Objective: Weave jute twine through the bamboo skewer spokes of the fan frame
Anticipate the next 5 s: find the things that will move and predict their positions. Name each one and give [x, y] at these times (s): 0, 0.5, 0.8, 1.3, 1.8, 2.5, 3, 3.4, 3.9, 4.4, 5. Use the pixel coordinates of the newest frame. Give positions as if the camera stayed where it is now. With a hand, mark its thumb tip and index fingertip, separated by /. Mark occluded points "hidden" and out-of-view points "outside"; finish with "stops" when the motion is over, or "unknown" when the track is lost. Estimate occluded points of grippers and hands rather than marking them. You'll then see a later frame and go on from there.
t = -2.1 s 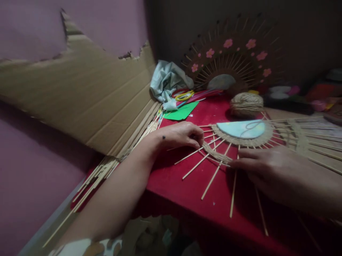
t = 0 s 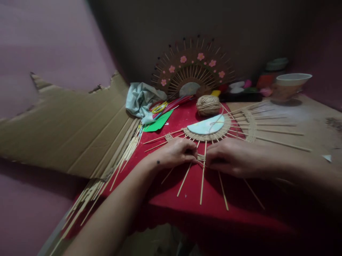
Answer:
left hand: [198, 163]/[196, 161] [199, 163]/[197, 162] [198, 165]/[197, 162] [198, 165]/[197, 163] [198, 165]/[197, 163] [198, 165]/[197, 162] [197, 165]/[197, 162] [198, 164]/[198, 162] [192, 169]/[194, 168] [201, 197]/[197, 195] [200, 191]/[196, 196]
right hand: [214, 167]/[211, 172] [216, 199]/[221, 212] [208, 205]/[214, 216] [218, 223]/[228, 231] [219, 223]/[224, 227] [211, 206]/[215, 210] [215, 205]/[213, 208] [214, 204]/[215, 209] [214, 202]/[212, 206] [214, 203]/[210, 203] [212, 196]/[208, 197]

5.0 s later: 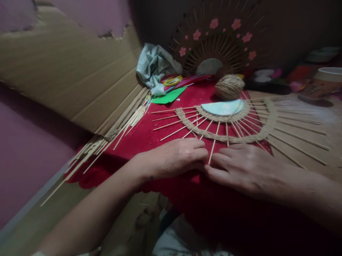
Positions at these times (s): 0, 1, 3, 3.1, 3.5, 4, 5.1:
bamboo skewer fan frame: [226, 123] [225, 122] [229, 116] [229, 117] [232, 118] [231, 118] [229, 118]
left hand: [206, 164]/[199, 168] [188, 131]/[188, 129] [239, 140]/[246, 137] [239, 140]/[247, 140] [255, 144]/[249, 155] [245, 143]/[253, 157] [250, 160]/[249, 158]
right hand: [218, 170]/[211, 171] [243, 141]/[252, 144] [274, 184]/[289, 193] [274, 182]/[282, 193] [276, 182]/[276, 194] [300, 197]/[268, 197] [281, 197]/[267, 195]

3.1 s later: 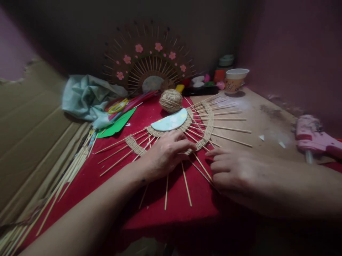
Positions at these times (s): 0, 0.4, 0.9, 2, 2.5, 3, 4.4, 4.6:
ball of jute twine: [171, 100] [171, 100] [171, 100] [171, 100] [171, 100] [171, 100] [157, 106] [168, 101]
left hand: [190, 154]/[196, 150] [199, 155]/[200, 167] [193, 156]/[204, 166] [202, 171]/[202, 169] [202, 171]/[201, 169] [195, 161]/[200, 148] [194, 151]/[198, 151] [194, 154]/[196, 153]
right hand: [222, 189]/[229, 198] [223, 189]/[227, 200] [236, 203]/[223, 207] [229, 203]/[223, 204] [230, 185]/[225, 191] [211, 138]/[209, 142] [160, 34]/[165, 55] [142, 19]/[150, 8]

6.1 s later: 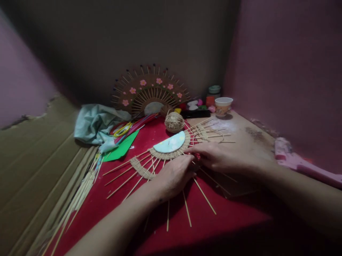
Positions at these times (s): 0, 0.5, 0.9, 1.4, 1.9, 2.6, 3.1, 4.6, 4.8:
bamboo skewer fan frame: [173, 158] [173, 158] [174, 161] [167, 165] stops
left hand: [194, 173]/[197, 167] [157, 156]/[160, 147] [153, 156]/[160, 146] [146, 155]/[152, 146] [176, 183]/[175, 184] [181, 192]/[179, 189] [182, 195]/[179, 188] [195, 207]/[189, 210] [196, 206]/[190, 209]
right hand: [200, 159]/[183, 156] [195, 158]/[199, 164] [193, 165]/[196, 171] [177, 177]/[178, 183] [183, 179]/[185, 185] [203, 198]/[201, 204] [221, 237]/[218, 249] [221, 232]/[219, 238] [216, 209]/[216, 216]

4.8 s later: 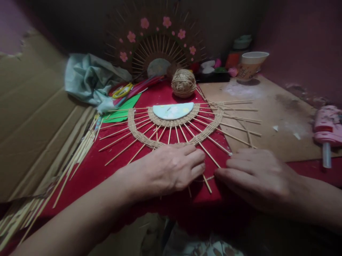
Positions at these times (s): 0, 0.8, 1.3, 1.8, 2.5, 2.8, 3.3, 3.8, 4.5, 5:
left hand: [203, 170]/[194, 172] [187, 147]/[186, 147] [200, 142]/[198, 143] [206, 147]/[205, 150] [198, 153]/[196, 163] [197, 154]/[194, 165] [203, 153]/[202, 162] [222, 161]/[213, 162] [204, 134]/[204, 137] [197, 152]/[193, 143]
right hand: [226, 174]/[223, 181] [215, 130]/[217, 135] [212, 133]/[213, 137] [227, 133]/[222, 137] [248, 176]/[251, 185] [251, 185]/[262, 197] [252, 182]/[258, 194] [252, 180]/[258, 193] [226, 128]/[226, 132] [220, 119]/[222, 125]

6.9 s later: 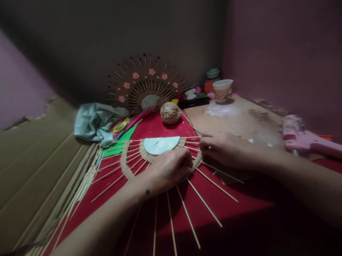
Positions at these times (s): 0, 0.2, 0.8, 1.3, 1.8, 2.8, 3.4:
left hand: [191, 169]/[190, 166] [195, 168]/[196, 164] [194, 173]/[209, 174] [192, 173]/[208, 175] [193, 173]/[210, 173] [189, 166]/[193, 154] [142, 144]/[146, 145]
right hand: [205, 150]/[206, 154] [210, 155]/[212, 159] [239, 173]/[243, 181] [251, 182]/[257, 192] [244, 156]/[246, 164] [210, 135]/[205, 137] [211, 136]/[207, 140]

